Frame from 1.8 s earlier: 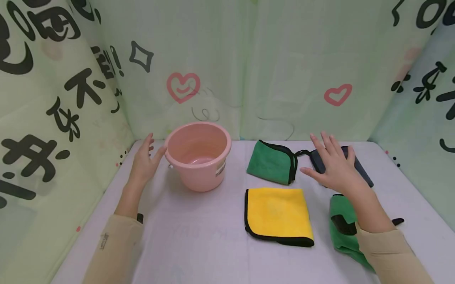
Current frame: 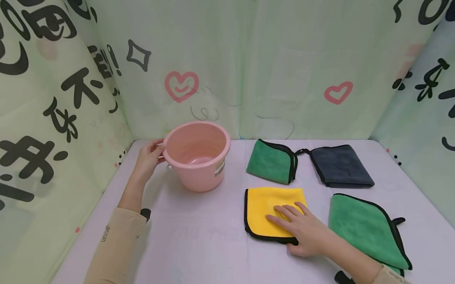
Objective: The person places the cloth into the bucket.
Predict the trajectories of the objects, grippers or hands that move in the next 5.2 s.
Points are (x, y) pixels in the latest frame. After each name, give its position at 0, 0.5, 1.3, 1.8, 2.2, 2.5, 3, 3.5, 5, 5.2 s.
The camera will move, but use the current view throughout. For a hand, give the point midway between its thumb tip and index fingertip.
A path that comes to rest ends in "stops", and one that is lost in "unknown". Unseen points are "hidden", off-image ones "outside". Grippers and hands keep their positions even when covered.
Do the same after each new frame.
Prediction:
yellow cloth: (277, 215) (277, 211) (276, 198) (268, 167) (260, 137) (238, 113) (204, 117) (194, 130) (201, 150) (201, 150)
right hand: (281, 227) (282, 226) (285, 206) (279, 175) (266, 142) (246, 117) (211, 117) (198, 133) (199, 160) (198, 158)

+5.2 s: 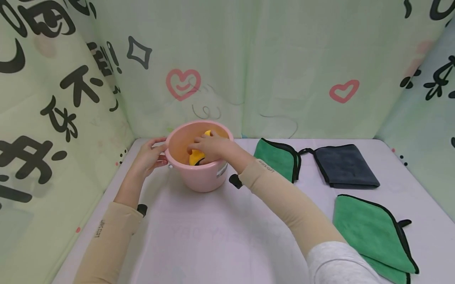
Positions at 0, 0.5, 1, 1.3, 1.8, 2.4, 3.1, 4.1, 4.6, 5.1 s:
green cloth: (277, 159) (277, 159) (277, 159) (277, 159) (275, 160) (275, 159) (275, 157) (267, 137) (246, 118) (217, 110)
right hand: (200, 158) (213, 134) (252, 132) (262, 146) (266, 166) (266, 166) (266, 162) (263, 136) (244, 118) (213, 116)

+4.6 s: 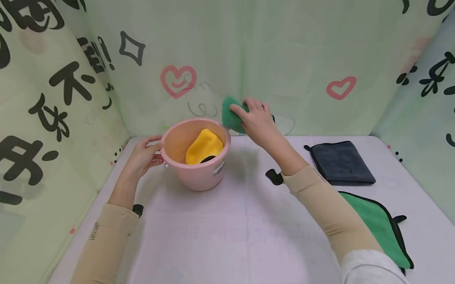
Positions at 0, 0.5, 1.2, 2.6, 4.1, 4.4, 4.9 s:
green cloth: (243, 116) (213, 108) (193, 134) (196, 142) (198, 145) stops
right hand: (241, 116) (209, 114) (187, 140) (193, 161) (291, 166) (322, 181) (346, 211)

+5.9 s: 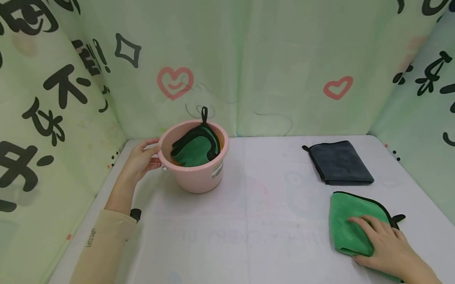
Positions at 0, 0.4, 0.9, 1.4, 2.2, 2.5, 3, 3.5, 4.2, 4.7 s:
green cloth: (366, 231) (366, 230) (366, 224) (363, 208) (309, 152) (281, 134) (240, 114) (202, 114) (192, 136) (191, 138)
right hand: (352, 236) (351, 236) (351, 230) (360, 210) (313, 154) (287, 134) (244, 114) (204, 115) (189, 147) (190, 154)

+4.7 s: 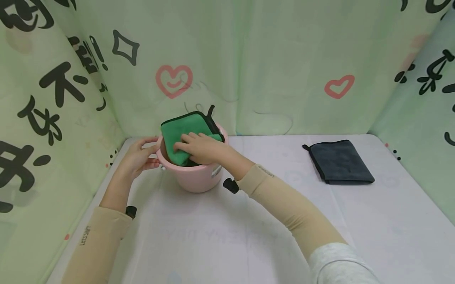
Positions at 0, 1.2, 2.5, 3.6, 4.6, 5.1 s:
right hand: (189, 154) (190, 166) (281, 144) (329, 169) (332, 166) (335, 155)

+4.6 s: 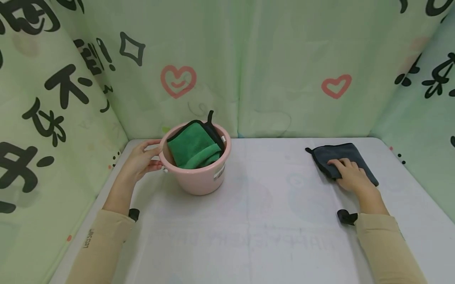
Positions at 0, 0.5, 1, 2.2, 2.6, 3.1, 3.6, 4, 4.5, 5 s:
dark gray cloth: (343, 161) (342, 157) (323, 144) (212, 101) (198, 126) (198, 134) (196, 136) (196, 139) (194, 144) (194, 144)
right hand: (335, 169) (339, 158) (323, 142) (216, 100) (199, 124) (193, 147) (195, 153) (195, 157) (195, 161) (195, 162)

